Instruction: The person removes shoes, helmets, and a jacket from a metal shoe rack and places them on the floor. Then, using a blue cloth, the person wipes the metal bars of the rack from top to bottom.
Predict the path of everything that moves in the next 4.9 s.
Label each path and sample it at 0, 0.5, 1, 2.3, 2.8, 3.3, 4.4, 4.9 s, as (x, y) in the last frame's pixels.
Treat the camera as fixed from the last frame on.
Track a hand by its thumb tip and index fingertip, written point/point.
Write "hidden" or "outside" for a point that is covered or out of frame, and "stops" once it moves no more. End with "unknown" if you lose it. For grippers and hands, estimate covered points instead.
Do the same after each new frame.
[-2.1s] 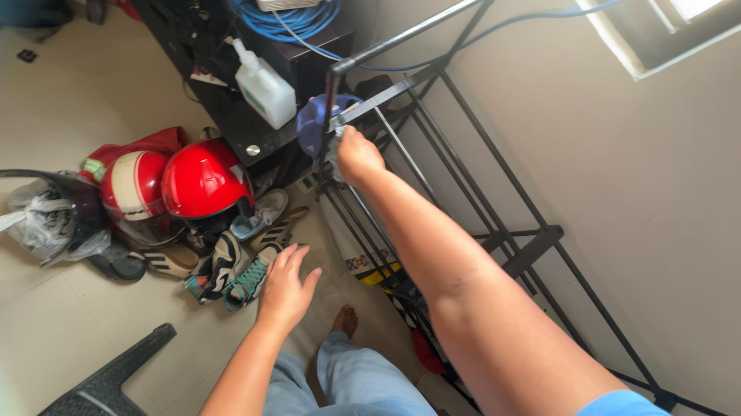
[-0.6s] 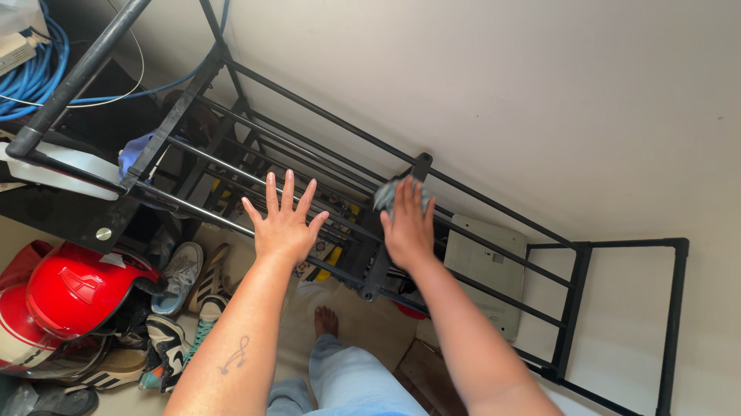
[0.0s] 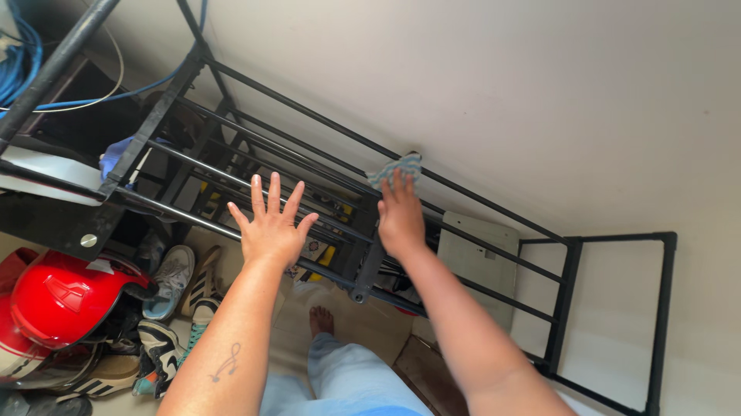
blue and white striped cloth: (395, 172) (376, 247) (435, 288) (523, 321) (393, 276) (491, 316) (437, 251) (539, 296)
left hand: (314, 215)/(301, 182) (324, 206)/(308, 173) (333, 201)/(316, 170) (393, 247)/(385, 210) (394, 244)/(386, 210) (391, 241)/(384, 210) unknown
right hand: (384, 200)/(388, 175) (368, 281)/(363, 256) (451, 311)/(446, 288) (523, 340)/(530, 320) (385, 296)/(399, 268) (503, 335)/(496, 310) (448, 258)/(442, 244) (551, 306)/(543, 291)

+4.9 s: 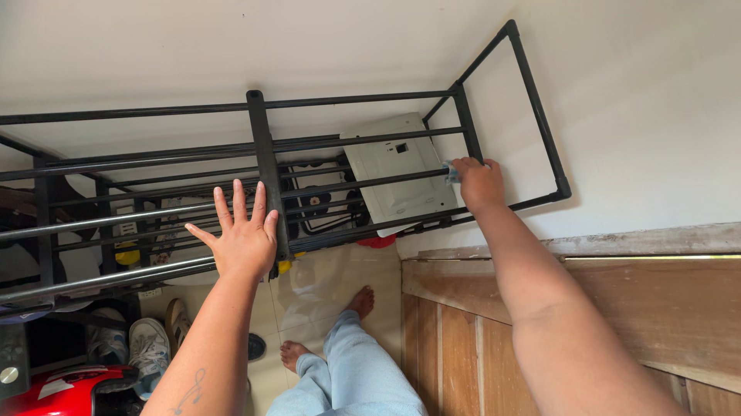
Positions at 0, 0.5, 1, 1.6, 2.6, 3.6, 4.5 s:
blue and white striped cloth: (453, 172) (345, 186) (370, 186) (429, 148) (443, 145) (382, 161) hidden
left hand: (273, 213)/(260, 185) (273, 212)/(260, 184) (273, 214)/(259, 184) (272, 199)/(252, 172) (276, 193)/(257, 166) (288, 184)/(262, 155) (299, 181)/(262, 153)
right hand: (466, 174)/(454, 165) (354, 195)/(351, 190) (381, 188)/(369, 178) (439, 157)/(434, 137) (453, 146)/(441, 131) (395, 161)/(372, 142) (375, 114)/(370, 112)

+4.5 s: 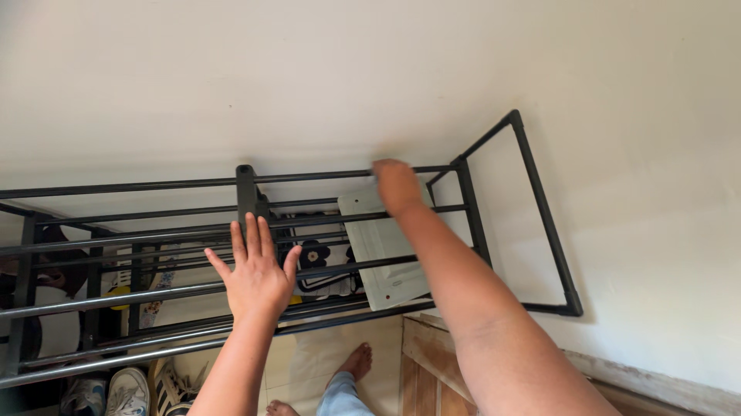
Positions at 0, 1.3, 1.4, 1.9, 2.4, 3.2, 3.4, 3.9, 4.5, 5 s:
blue and white striped cloth: hidden (493, 123) (496, 124) (528, 248) (496, 284) (474, 258) (467, 249) (460, 193) (457, 190) (468, 247)
right hand: (379, 170)/(375, 167) (499, 141)/(509, 113) (499, 147)/(513, 127) (527, 266)/(544, 252) (497, 292)/(504, 285) (472, 269)/(483, 255) (474, 260)/(477, 247) (462, 195)/(459, 202) (460, 204)/(465, 181) (467, 267)/(484, 239)

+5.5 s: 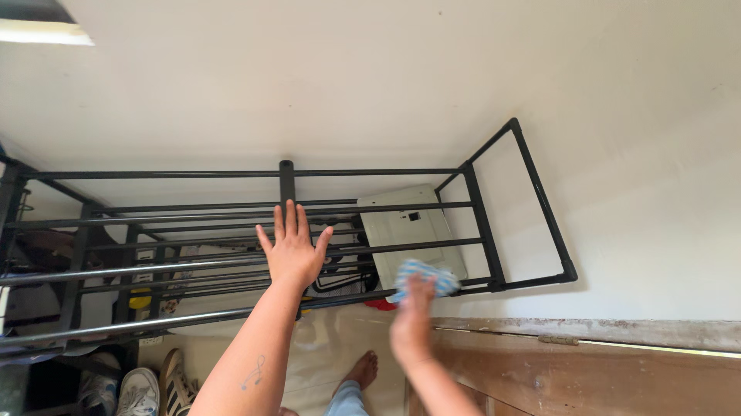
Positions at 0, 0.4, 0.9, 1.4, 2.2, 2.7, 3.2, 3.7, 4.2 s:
blue and white striped cloth: (424, 280) (329, 302) (235, 385) (256, 397) (289, 319) (304, 285) (299, 261) (294, 279) (299, 273)
left hand: (329, 231)/(297, 205) (286, 279)/(274, 260) (238, 393)/(238, 374) (253, 408)/(251, 383) (300, 307)/(312, 293) (296, 285)/(303, 275) (299, 281)/(298, 269) (292, 272)/(293, 267) (291, 263)/(292, 252)
right hand: (407, 300)/(411, 274) (322, 319)/(311, 294) (239, 392)/(237, 380) (276, 388)/(273, 383) (320, 277)/(318, 267) (319, 279)/(313, 266) (313, 230)/(310, 232) (318, 236)/(323, 235) (329, 227)/(335, 223)

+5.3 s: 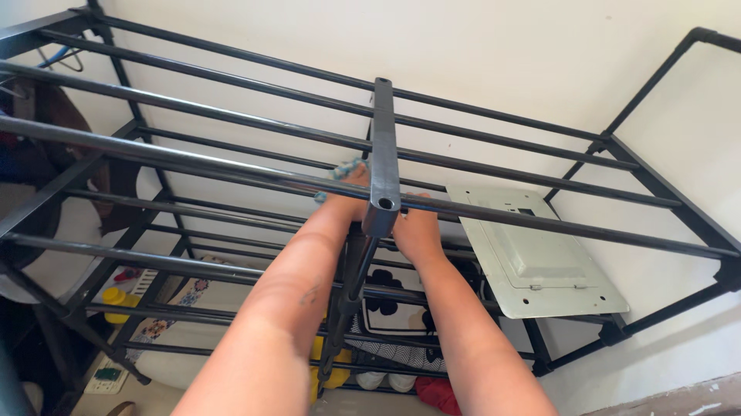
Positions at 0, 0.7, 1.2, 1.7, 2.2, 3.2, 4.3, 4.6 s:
blue and white striped cloth: (345, 176) (341, 242) (364, 260) (362, 228) (350, 255) (77, 240) (48, 200) (68, 212)
left hand: (381, 207)/(381, 179) (348, 270)/(353, 261) (307, 259)/(361, 237) (403, 217)/(376, 212) (372, 261)/(359, 263) (63, 257)/(75, 239) (28, 194)/(18, 193) (101, 199)/(40, 181)
right hand: (387, 204)/(394, 205) (386, 204)/(388, 205) (380, 204)/(385, 209) (374, 215)/(372, 216) (381, 216)/(393, 214) (228, 301)/(240, 246) (155, 249)/(177, 218) (157, 243)/(179, 216)

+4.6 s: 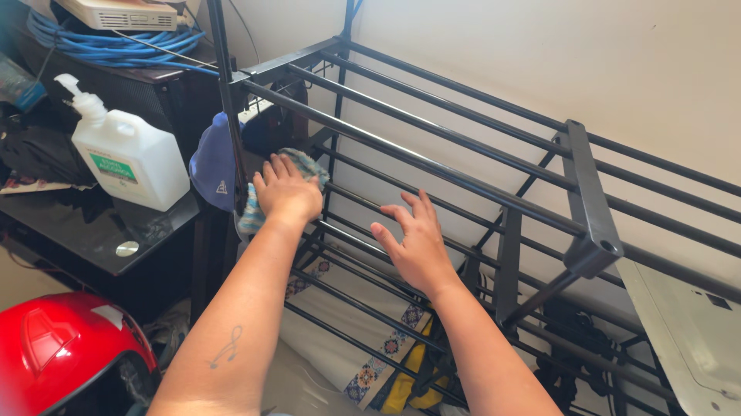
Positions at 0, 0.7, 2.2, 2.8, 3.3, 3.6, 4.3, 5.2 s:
blue and white striped cloth: (289, 179) (300, 146) (357, 154) (488, 198) (425, 187) (361, 124) (360, 182) (425, 214)
left hand: (314, 176)/(281, 151) (352, 139)/(333, 120) (364, 136)/(355, 137) (485, 200)/(483, 197) (416, 165)/(414, 167) (350, 117)/(355, 111) (361, 146)/(363, 143) (427, 201)/(438, 194)
right hand: (371, 227)/(382, 209) (372, 229)/(386, 212) (398, 213)/(415, 214) (485, 209)/(475, 216) (482, 210)/(474, 216) (469, 210)/(463, 218) (474, 207)/(455, 215) (490, 213)/(467, 215)

